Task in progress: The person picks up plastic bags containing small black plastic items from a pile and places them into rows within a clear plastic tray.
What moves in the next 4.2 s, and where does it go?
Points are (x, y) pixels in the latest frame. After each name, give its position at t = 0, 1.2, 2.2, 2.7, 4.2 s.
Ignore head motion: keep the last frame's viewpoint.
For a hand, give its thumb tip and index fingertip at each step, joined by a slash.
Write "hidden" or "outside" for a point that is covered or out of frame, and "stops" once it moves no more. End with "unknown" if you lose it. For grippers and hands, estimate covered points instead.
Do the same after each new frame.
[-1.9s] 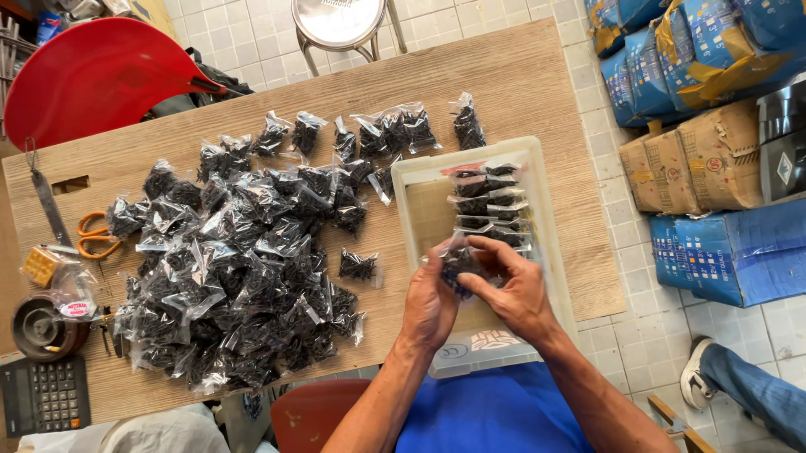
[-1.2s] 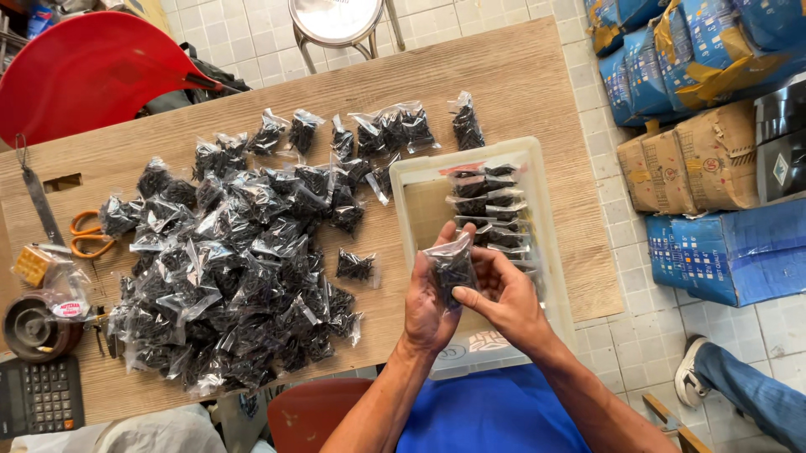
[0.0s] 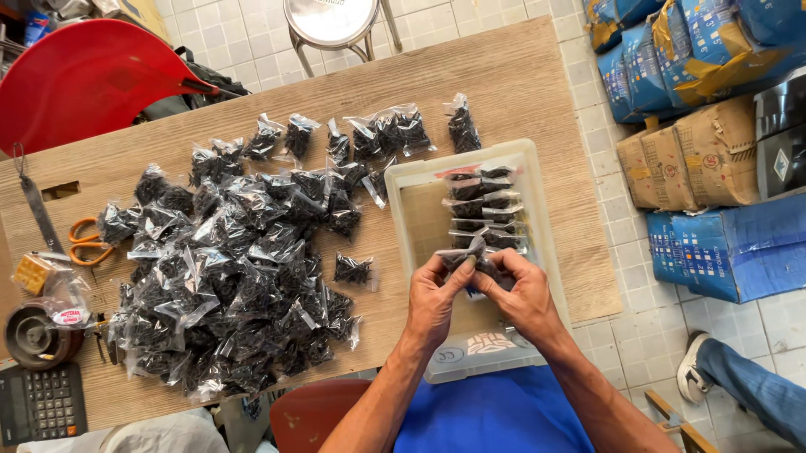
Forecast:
small clear bag of black parts: (469, 260) (479, 299) (475, 290) (475, 290) hidden
small clear bag of black parts: (354, 271) (354, 271) (354, 271) (354, 271) (376, 283)
left hand: (470, 263)/(469, 251) (457, 286)/(456, 300) (469, 311)/(468, 278) (485, 305)/(468, 277) (410, 303)/(381, 280)
right hand: (469, 276)/(476, 270) (482, 320)/(485, 323) (484, 288)/(488, 294) (490, 290)/(493, 294) (423, 308)/(422, 285)

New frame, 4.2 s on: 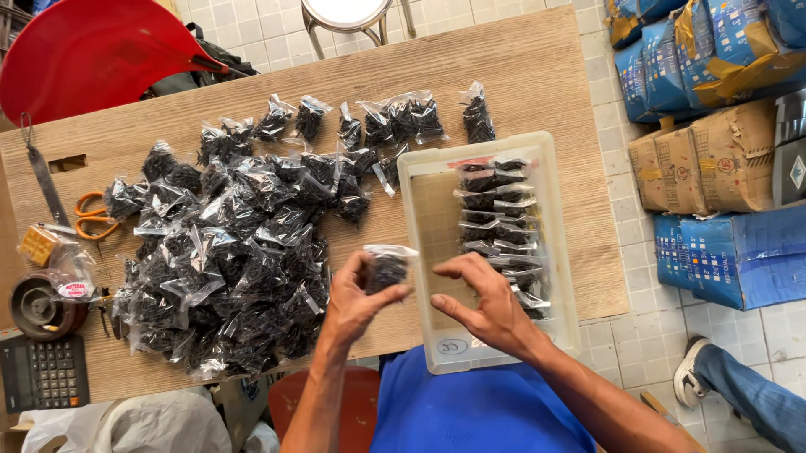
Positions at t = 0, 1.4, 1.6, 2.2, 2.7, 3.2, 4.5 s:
small clear bag of black parts: (387, 271) (473, 297) (475, 298) (467, 290) (470, 284) (471, 276) (486, 303)
left hand: (420, 293)/(391, 268) (458, 282)/(457, 262) (460, 283)/(457, 263) (470, 281)/(465, 278) (466, 271)/(462, 280) (473, 280)/(459, 258) (468, 265)/(479, 287)
right hand: (433, 298)/(433, 275) (532, 277)/(465, 254) (536, 257)/(470, 250) (472, 291)/(480, 263) (473, 292)/(472, 269) (478, 292)/(481, 252) (498, 307)/(500, 310)

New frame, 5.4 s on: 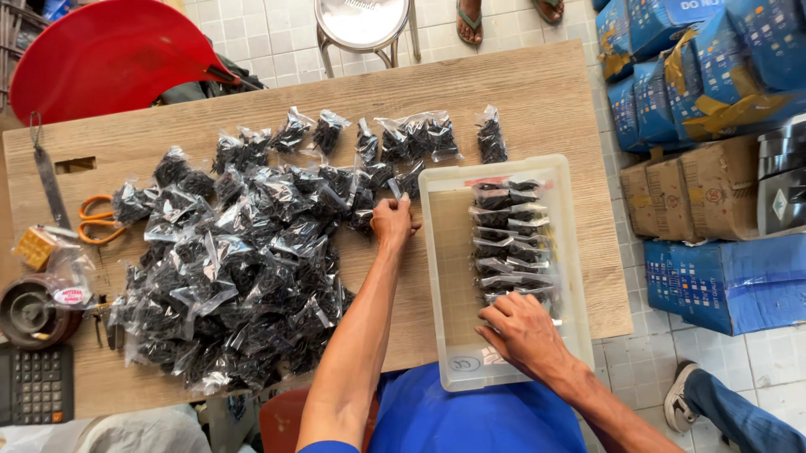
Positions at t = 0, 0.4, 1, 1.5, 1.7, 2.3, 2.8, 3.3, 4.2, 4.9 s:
small clear bag of black parts: (403, 186) (384, 189) (445, 274) (517, 310) (517, 312) (506, 303) (507, 317) (513, 336) (506, 333) (507, 333)
left hand: (406, 195)/(406, 208) (378, 209)/(383, 211) (410, 265)/(416, 261) (416, 275)/(491, 254) (437, 276)/(501, 268) (524, 326)/(498, 269) (507, 337)/(490, 272) (487, 334)/(493, 299) (495, 322)/(494, 333) (493, 313)/(495, 314)
right hand: (479, 328)/(487, 320) (464, 327)/(471, 320) (457, 289)/(457, 264) (515, 323)/(516, 284) (521, 319)/(522, 280) (523, 310)/(513, 274) (506, 335)/(507, 312) (525, 361)/(518, 343) (515, 346)/(513, 319) (516, 333)/(521, 327)

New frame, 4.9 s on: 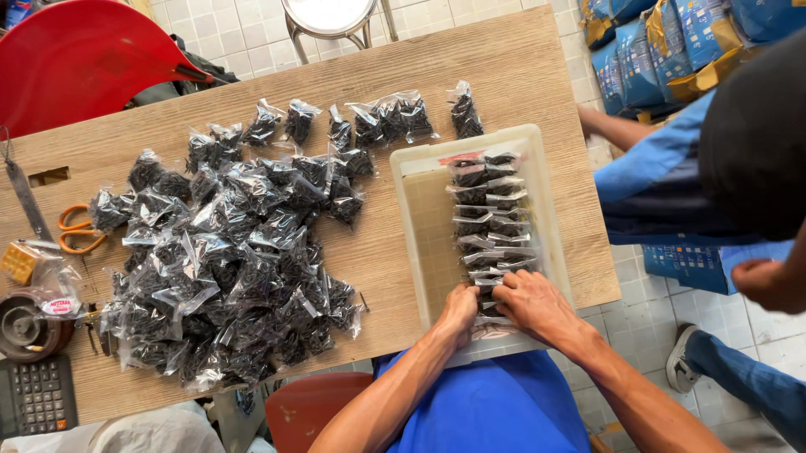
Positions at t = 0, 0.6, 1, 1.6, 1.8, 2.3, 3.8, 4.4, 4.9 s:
small clear bag of black parts: (356, 162) (356, 162) (356, 162) (356, 162) (356, 162) (356, 162) (490, 258) (488, 281) (480, 279)
left hand: (478, 290)/(481, 291) (509, 279)/(468, 265) (480, 251)/(449, 250) (473, 215)/(457, 214) (461, 220)/(456, 196) (339, 159)/(315, 134) (440, 251)/(480, 243) (444, 249)/(488, 252) (484, 274)/(481, 257)
right hand: (500, 308)/(503, 301) (520, 300)/(517, 305) (520, 293)/(519, 292) (506, 283)/(514, 283) (503, 285)/(511, 283) (487, 296)/(499, 293) (500, 280)/(497, 243) (509, 293)/(508, 266) (497, 289)/(498, 244)

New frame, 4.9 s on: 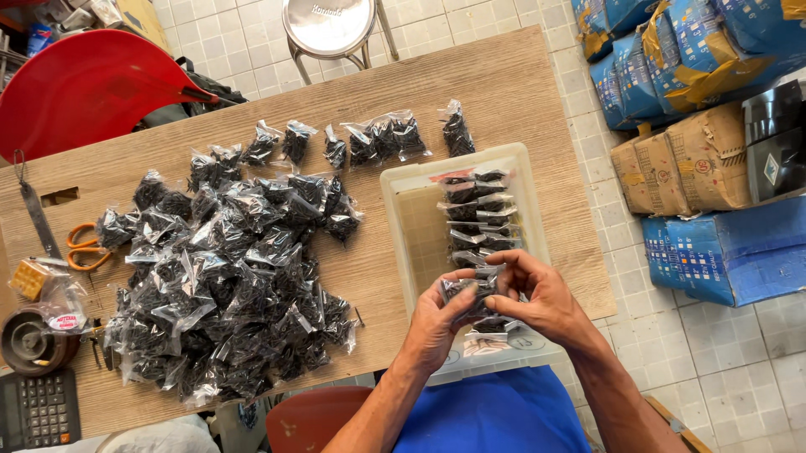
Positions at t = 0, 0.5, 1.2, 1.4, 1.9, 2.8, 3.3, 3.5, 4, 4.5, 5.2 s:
small clear bag of black parts: (471, 294) (468, 291) (463, 291) (463, 292) (463, 271) (464, 271) (467, 281) (471, 278) (476, 281) (483, 279) (489, 268)
left hand: (473, 289)/(472, 272) (468, 288)/(466, 275) (478, 304)/(461, 274) (475, 305)/(467, 277) (475, 290)/(447, 247) (487, 295)/(471, 267) (475, 298)/(452, 251) (470, 279)/(453, 252) (471, 274)/(466, 272) (465, 267)/(472, 279) (469, 262)/(481, 263)
right hand: (486, 305)/(487, 259) (487, 290)/(481, 270) (492, 284)/(483, 278) (481, 289)/(480, 277) (490, 280)/(479, 270) (491, 272)/(486, 249) (479, 288)/(478, 264) (488, 270)/(486, 257) (481, 282)/(481, 263) (488, 268)/(486, 255) (488, 270)/(492, 246)

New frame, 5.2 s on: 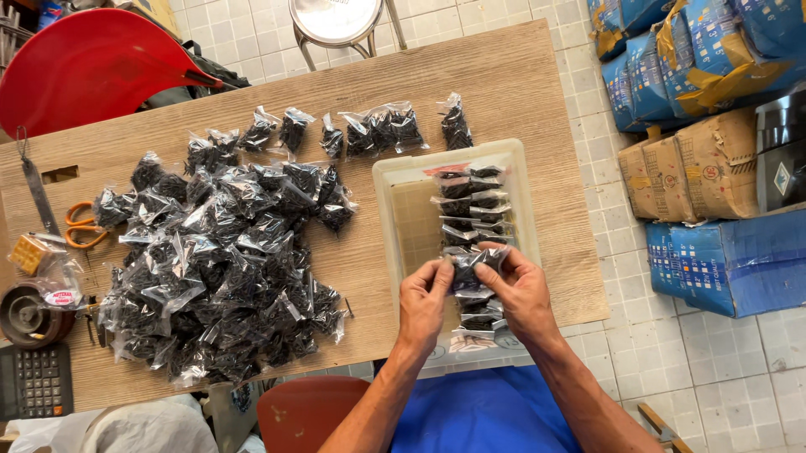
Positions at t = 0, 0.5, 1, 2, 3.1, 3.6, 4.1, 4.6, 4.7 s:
small clear bag of black parts: (472, 266) (450, 251) (423, 208) (423, 186) (391, 190) stops
left hand: (453, 258)/(466, 260) (438, 255)/(432, 244) (427, 245)/(417, 241) (429, 206)/(415, 185) (436, 221)/(445, 228) (428, 213)/(428, 212) (440, 208)/(437, 206) (428, 189)/(427, 180) (442, 188)/(436, 179)
right hand: (474, 268)/(480, 244) (455, 259)/(460, 233) (427, 212)/(420, 202) (436, 179)/(433, 178) (391, 190)/(396, 194) (399, 194)/(395, 190) (446, 184)/(441, 177) (463, 190)/(459, 185) (469, 192)/(464, 186)

